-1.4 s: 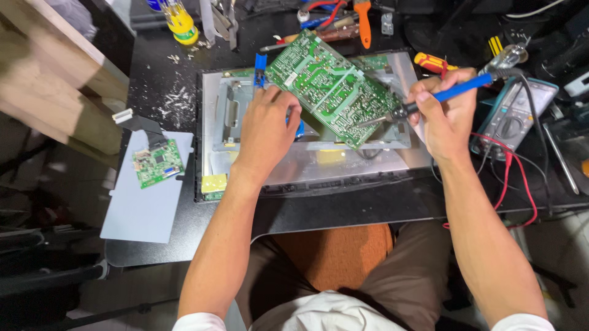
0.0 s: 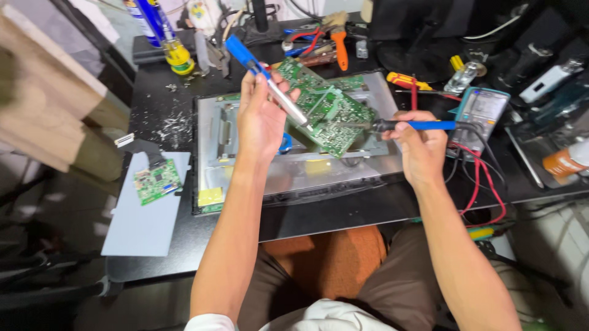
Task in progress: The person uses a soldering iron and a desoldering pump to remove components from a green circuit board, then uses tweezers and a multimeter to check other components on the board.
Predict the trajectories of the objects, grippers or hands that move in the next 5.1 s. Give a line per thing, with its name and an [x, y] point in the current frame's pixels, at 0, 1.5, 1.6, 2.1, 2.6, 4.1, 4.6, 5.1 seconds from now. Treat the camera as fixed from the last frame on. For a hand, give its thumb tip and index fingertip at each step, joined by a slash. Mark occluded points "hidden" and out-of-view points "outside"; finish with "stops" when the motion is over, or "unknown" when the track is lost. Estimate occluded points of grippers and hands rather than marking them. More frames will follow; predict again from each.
blue-handled soldering iron: [403, 125] [400, 148] [400, 148] [400, 150] stops
blue and silver desoldering pump: [269, 85] [273, 112] [273, 112] [274, 113] [274, 113] [279, 114] stops
left hand: [258, 79]/[264, 72] [258, 102]/[261, 94] [259, 102]/[262, 94] [263, 105]/[266, 96] [264, 105]/[266, 95] [270, 105]/[271, 97] [278, 106]/[277, 98] [279, 108]/[279, 98]
right hand: [400, 126]/[403, 118] [390, 147]/[397, 143] [389, 147]/[397, 142] [390, 149]/[397, 145] stops

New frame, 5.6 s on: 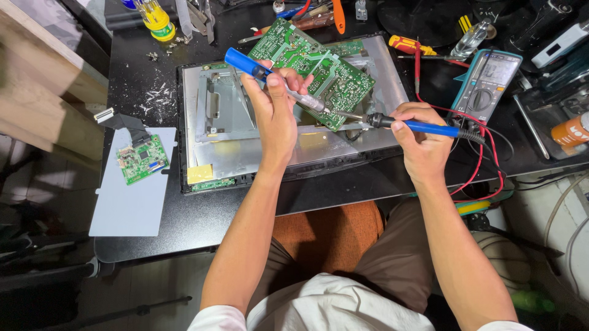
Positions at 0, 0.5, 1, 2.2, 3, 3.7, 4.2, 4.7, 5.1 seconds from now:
blue-handled soldering iron: [405, 124] [404, 125] [419, 119] [399, 37] [417, 64] [424, 84] [419, 88] stops
blue and silver desoldering pump: [276, 84] [277, 85] [290, 84] [168, 62] [213, 49] [267, 65] [271, 73] [275, 76] [278, 78]
left hand: [273, 76]/[272, 66] [274, 77]/[273, 66] [293, 78]/[288, 65] [137, 50]/[173, 58] [209, 37]/[203, 22] [256, 53]/[263, 46] [258, 61]/[267, 56] [263, 62]/[271, 60] [268, 66]/[275, 62]
right hand: [393, 123]/[402, 118] [394, 123]/[401, 118] [413, 116]/[419, 115] [390, 29]/[401, 27] [414, 53]/[419, 55] [417, 83]/[420, 79] [413, 86]/[416, 82] [411, 89]/[414, 86] [410, 90]/[414, 85]

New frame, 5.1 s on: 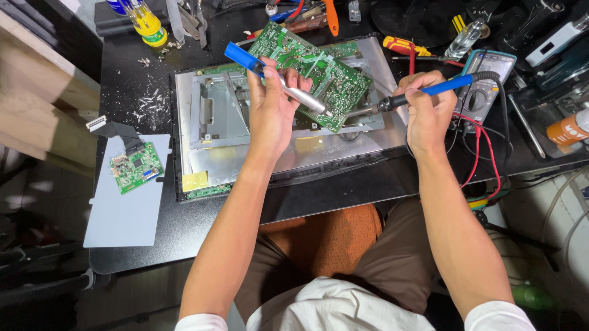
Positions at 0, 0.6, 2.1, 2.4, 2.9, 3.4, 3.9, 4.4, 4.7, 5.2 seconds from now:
blue-handled soldering iron: [418, 94] [417, 95] [416, 95] [416, 95] [448, 92] [440, 89] [402, 33] [360, 38] [359, 47] [368, 40]
blue and silver desoldering pump: [279, 82] [280, 84] [286, 82] [294, 83] [284, 80] [205, 72] [72, 84] [85, 82] [143, 76] [233, 104]
large green circuit board: [312, 75] [312, 75] [312, 75] [312, 75] [312, 75] [312, 75] [312, 75] [312, 75] [312, 75] [299, 76]
left hand: [269, 71]/[275, 66] [270, 72]/[277, 68] [282, 73]/[287, 69] [299, 79]/[300, 73] [250, 69]/[285, 64] [140, 63]/[202, 69] [63, 70]/[94, 74] [69, 66]/[100, 72] [148, 55]/[151, 45] [250, 92]/[224, 73]
right hand: [411, 93]/[414, 88] [410, 94]/[413, 89] [410, 94]/[412, 90] [410, 95]/[412, 91] [443, 88]/[446, 86] [437, 84]/[443, 81] [390, 30]/[393, 19] [342, 37]/[347, 28] [337, 62]/[344, 35] [340, 67]/[353, 31]

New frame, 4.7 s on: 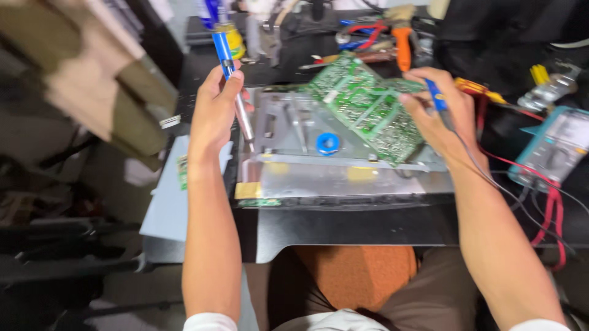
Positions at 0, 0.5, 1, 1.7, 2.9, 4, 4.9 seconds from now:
blue-handled soldering iron: [431, 87] [441, 82] [441, 81] [437, 83] [429, 87] [460, 66] [465, 75]
blue and silver desoldering pump: [234, 89] [299, 123] [302, 119] stops
large green circuit board: [370, 109] [368, 109] [367, 109] [366, 110] [366, 114] [367, 52] [379, 58]
left hand: [240, 72]/[243, 63] [317, 114]/[296, 94] [380, 151]/[366, 115] [388, 168]/[373, 133] [374, 152]/[373, 142] [350, 120]/[359, 90] [355, 123]/[361, 91]
right hand: [405, 98]/[417, 74] [408, 103]/[427, 72] [409, 99]/[431, 71] [408, 101]/[426, 75] [404, 108]/[418, 81] [424, 69]/[457, 54] [423, 79]/[458, 69]

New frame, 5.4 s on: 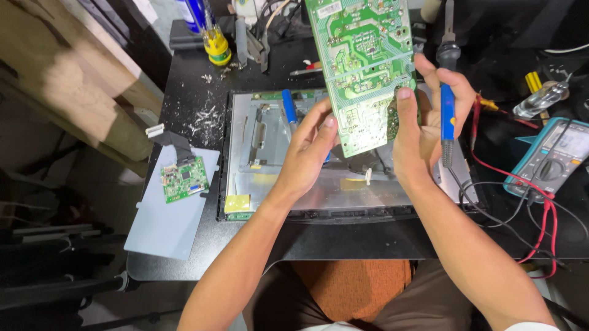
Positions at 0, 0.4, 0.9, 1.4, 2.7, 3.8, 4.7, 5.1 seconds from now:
blue-handled soldering iron: [447, 86] [443, 87] [446, 87] [449, 87] [448, 125] [481, 108] [463, 125] [463, 125]
large green circuit board: [365, 69] [365, 71] [362, 72] [374, 81] [387, 116] [391, 121] stops
blue solder wire spool: [327, 157] [327, 157] [327, 157] [327, 157] hidden [345, 157] [355, 167] [359, 168]
left hand: [332, 120]/[346, 97] [332, 118]/[344, 95] [328, 115]/[340, 94] [330, 122]/[330, 112] [330, 119]/[340, 122] [364, 160]/[343, 154] [359, 172]/[357, 164] [361, 173]/[361, 165]
right hand: [403, 93]/[440, 81] [400, 96]/[437, 80] [405, 101]/[439, 83] [420, 98]/[442, 75] [424, 133]/[437, 114] [485, 99]/[465, 106] [463, 115]/[458, 125] [461, 116]/[457, 125]

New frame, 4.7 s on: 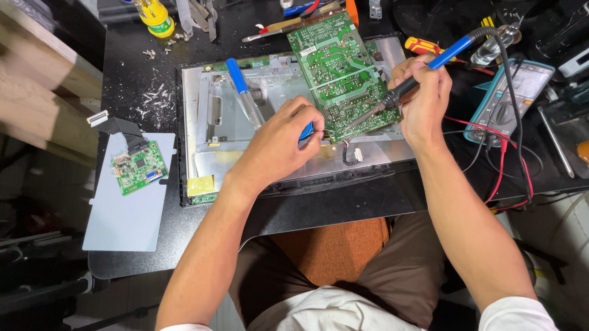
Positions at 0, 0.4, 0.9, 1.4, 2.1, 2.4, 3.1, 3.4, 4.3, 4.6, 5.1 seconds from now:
blue solder wire spool: [306, 131] [309, 132] [311, 135] [312, 138] [314, 137] [315, 136] [307, 121] [307, 117] [308, 119] [302, 119] [292, 120]
left hand: [317, 137]/[314, 129] [320, 139]/[318, 130] [322, 137]/[320, 130] [321, 137]/[320, 131] [325, 135]/[323, 128] [323, 135]/[323, 128] [320, 123]/[317, 116] [320, 122]/[318, 116] [323, 122]/[319, 116] [318, 120]/[312, 111] [307, 126]/[295, 117]

